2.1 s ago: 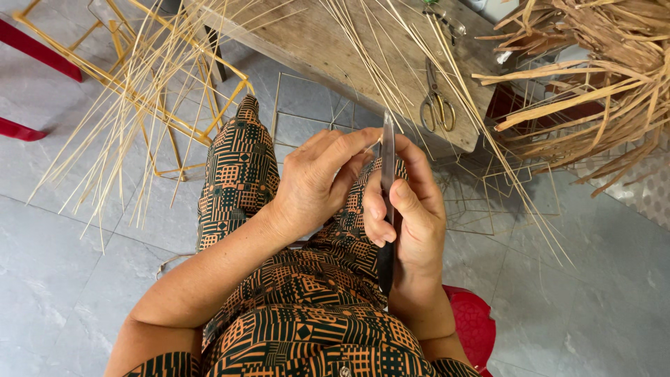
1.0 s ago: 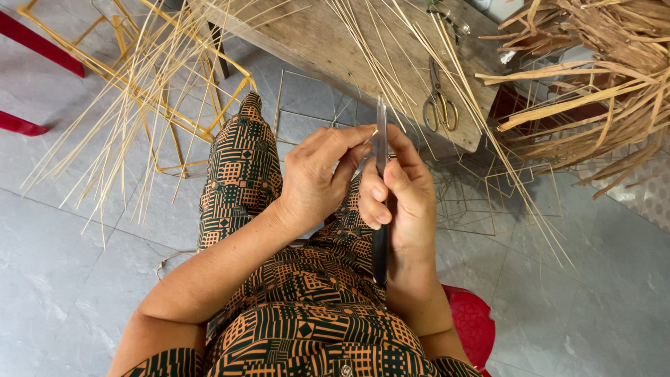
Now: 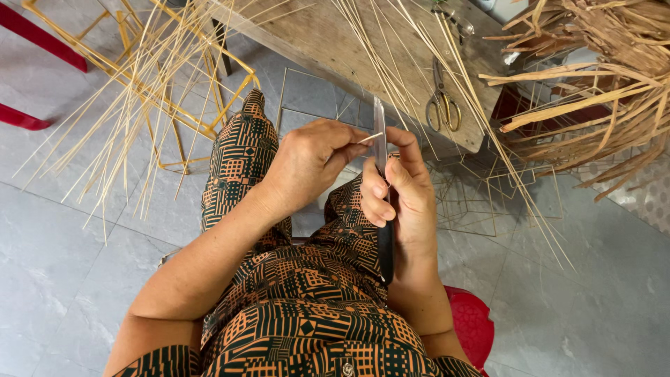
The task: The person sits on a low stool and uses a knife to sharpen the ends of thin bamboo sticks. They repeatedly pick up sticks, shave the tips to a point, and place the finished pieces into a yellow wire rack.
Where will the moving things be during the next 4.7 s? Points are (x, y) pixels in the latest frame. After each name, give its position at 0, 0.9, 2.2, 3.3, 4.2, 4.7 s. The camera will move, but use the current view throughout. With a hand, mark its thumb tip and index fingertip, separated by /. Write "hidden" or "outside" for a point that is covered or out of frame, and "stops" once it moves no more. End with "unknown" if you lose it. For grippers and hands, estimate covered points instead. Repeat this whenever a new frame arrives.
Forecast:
black-handled knife: (383, 190) (350, 207) (346, 220) (433, 99) (403, 100) (428, 110)
thin bamboo stick: (366, 139) (330, 138) (314, 121) (427, 77) hidden hidden
thin bamboo stick: hidden hidden hidden hidden (397, 63) (410, 77)
left hand: (359, 150)/(360, 140) (366, 69)/(343, 75) (291, 17)/(296, 25) (320, 126)/(326, 121) (330, 133)/(334, 127) (327, 128)/(332, 123)
right hand: (398, 163)/(384, 134) (335, 164)/(328, 154) (334, 175)/(329, 172) (422, 91)/(431, 90) (391, 89)/(397, 90) (411, 83)/(411, 82)

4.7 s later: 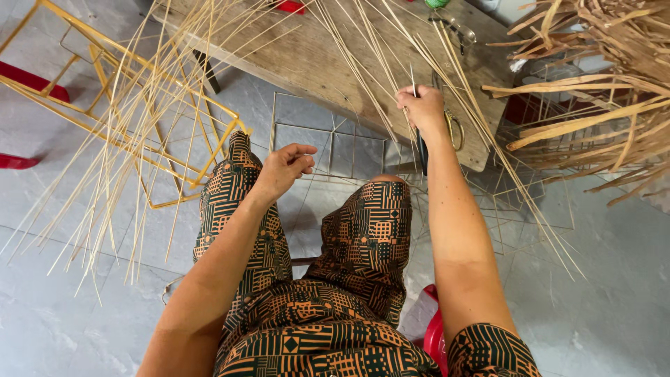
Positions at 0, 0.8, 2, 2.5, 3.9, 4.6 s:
black-handled knife: (420, 124) (343, 212) (342, 265) (341, 266) (337, 245) (331, 255)
thin bamboo stick: (398, 89) (288, 144) (324, 188) (328, 184) (317, 174) (300, 210)
left hand: (309, 158)/(315, 151) (272, 104)/(276, 85) (317, 204)/(322, 178) (314, 202)/(324, 178) (305, 189)/(306, 188) (298, 193)/(290, 172)
right hand: (399, 97)/(399, 95) (320, 206)/(319, 206) (354, 247)/(340, 181) (353, 246)/(338, 182) (340, 213)/(328, 173) (316, 206)/(310, 171)

